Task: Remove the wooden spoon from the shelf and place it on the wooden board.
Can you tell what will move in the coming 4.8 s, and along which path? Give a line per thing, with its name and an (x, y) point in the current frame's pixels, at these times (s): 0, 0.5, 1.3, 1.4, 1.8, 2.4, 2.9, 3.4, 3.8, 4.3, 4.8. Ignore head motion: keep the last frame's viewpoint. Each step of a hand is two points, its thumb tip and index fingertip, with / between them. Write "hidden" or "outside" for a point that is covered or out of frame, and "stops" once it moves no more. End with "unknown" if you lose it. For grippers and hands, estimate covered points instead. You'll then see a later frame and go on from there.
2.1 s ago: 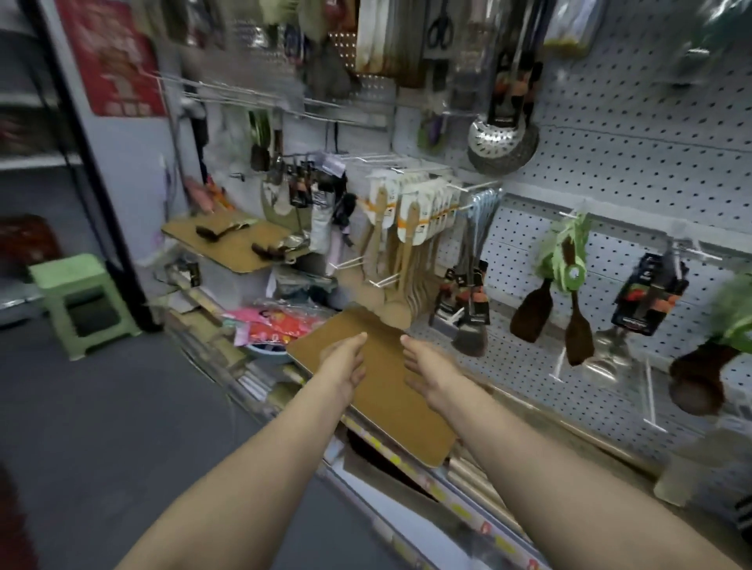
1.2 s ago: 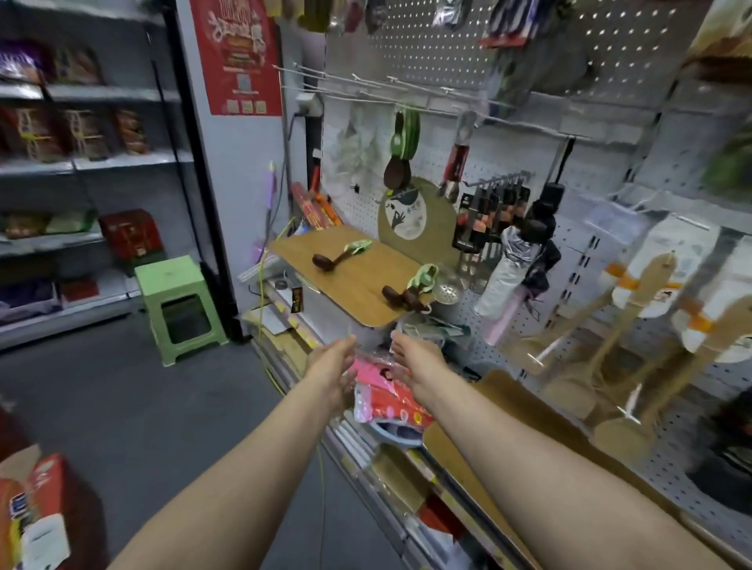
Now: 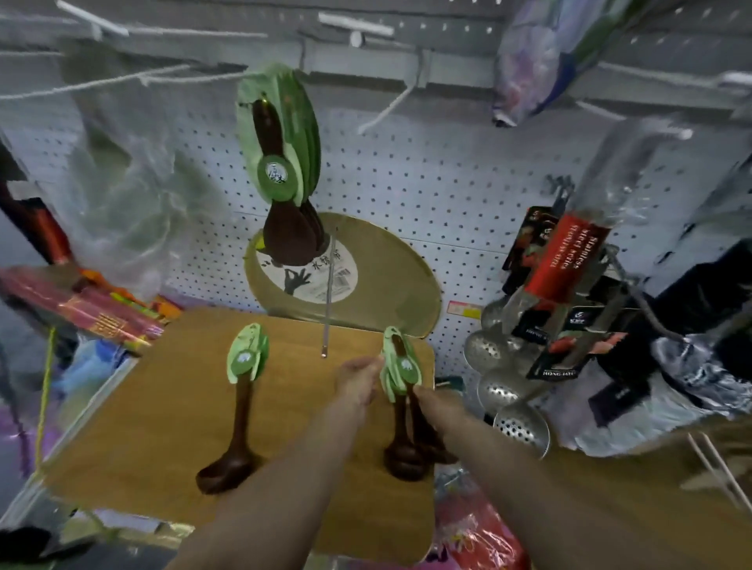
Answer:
dark wooden ladle with green card: (401, 405) (402, 413) (439, 457) (468, 500) outside outside outside outside outside outside outside
left hand: (384, 358)/(378, 364) (401, 350)/(393, 358) (435, 382)/(428, 384) (462, 412)/(454, 409) outside/(745, 549) outside outside outside outside outside outside
right hand: (414, 386)/(413, 403) (412, 401)/(415, 412) (430, 468)/(435, 472) (460, 512)/(461, 508) outside outside outside outside outside outside outside

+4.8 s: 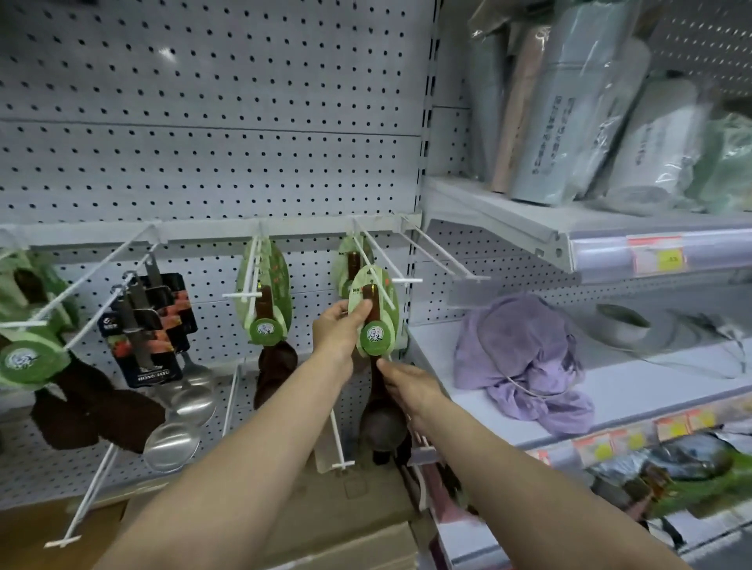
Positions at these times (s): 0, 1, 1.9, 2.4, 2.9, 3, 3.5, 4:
dark wooden ladle with green card: (377, 358) (354, 318) stops
left hand: (373, 305)/(367, 305) (342, 343)/(333, 348) outside unknown
right hand: (374, 363)/(376, 366) (375, 365)/(375, 371) outside unknown

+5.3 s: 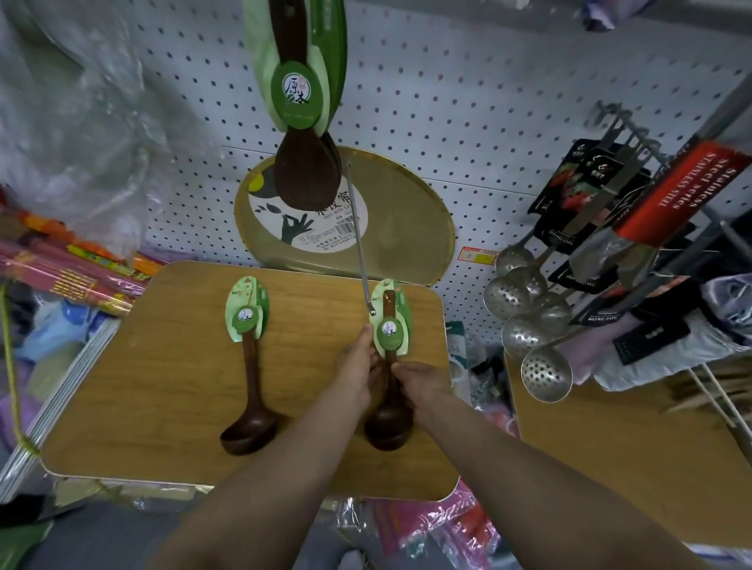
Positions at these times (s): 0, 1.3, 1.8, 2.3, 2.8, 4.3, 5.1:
dark wooden ladle with green card: (390, 364) outside outside outside outside outside outside
left hand: (373, 326)/(384, 338) outside outside outside outside outside outside
right hand: (390, 365)/(388, 365) outside outside outside outside outside outside

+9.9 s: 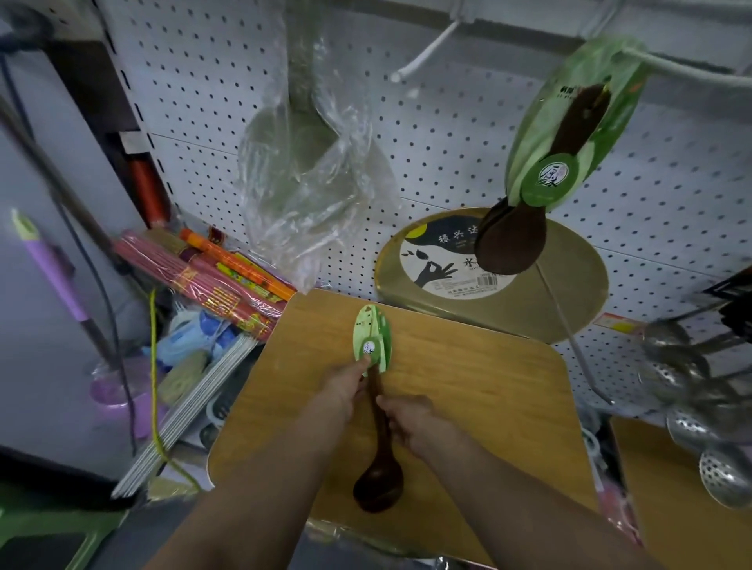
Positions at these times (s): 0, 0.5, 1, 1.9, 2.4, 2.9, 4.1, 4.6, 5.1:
long dark wooden ladle: (380, 416) (386, 424) (490, 492) outside outside outside outside outside outside
green oval packaging card: (371, 338) (364, 342) (457, 380) outside outside outside outside outside outside
left hand: (372, 360)/(370, 369) (371, 353)/(364, 360) (475, 402)/(465, 394) outside outside outside outside outside outside
right hand: (374, 404)/(381, 412) (380, 415)/(379, 415) (493, 498)/(484, 490) outside outside outside outside outside outside

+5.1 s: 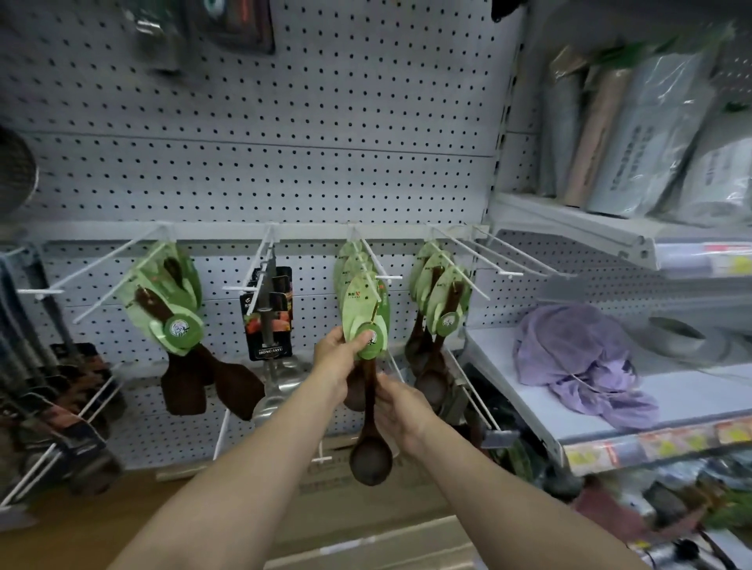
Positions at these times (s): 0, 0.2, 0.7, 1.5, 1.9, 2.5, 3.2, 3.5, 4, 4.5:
long dark wooden ladle: (369, 394) (366, 392) (352, 495) stops
green oval packaging card: (365, 314) (363, 313) (365, 314) (365, 308) (365, 308) (365, 309) (368, 311) (368, 313) (376, 329) (386, 349)
left hand: (374, 336)/(367, 328) (373, 333)/(365, 324) (364, 349)/(338, 344) (383, 348)/(367, 349) (397, 335)/(386, 341) (354, 316)/(340, 317) (356, 305)/(353, 308) (356, 306)/(354, 308) (360, 322)/(361, 323) (371, 342)/(372, 345)
right hand: (375, 376)/(365, 380) (373, 371)/(365, 375) (399, 365)/(395, 364) (421, 361)/(415, 362) (429, 349)/(425, 347) (393, 329)/(393, 331) (382, 322)/(384, 317) (383, 328)/(384, 321) (389, 341)/(387, 335) (401, 362)/(398, 355)

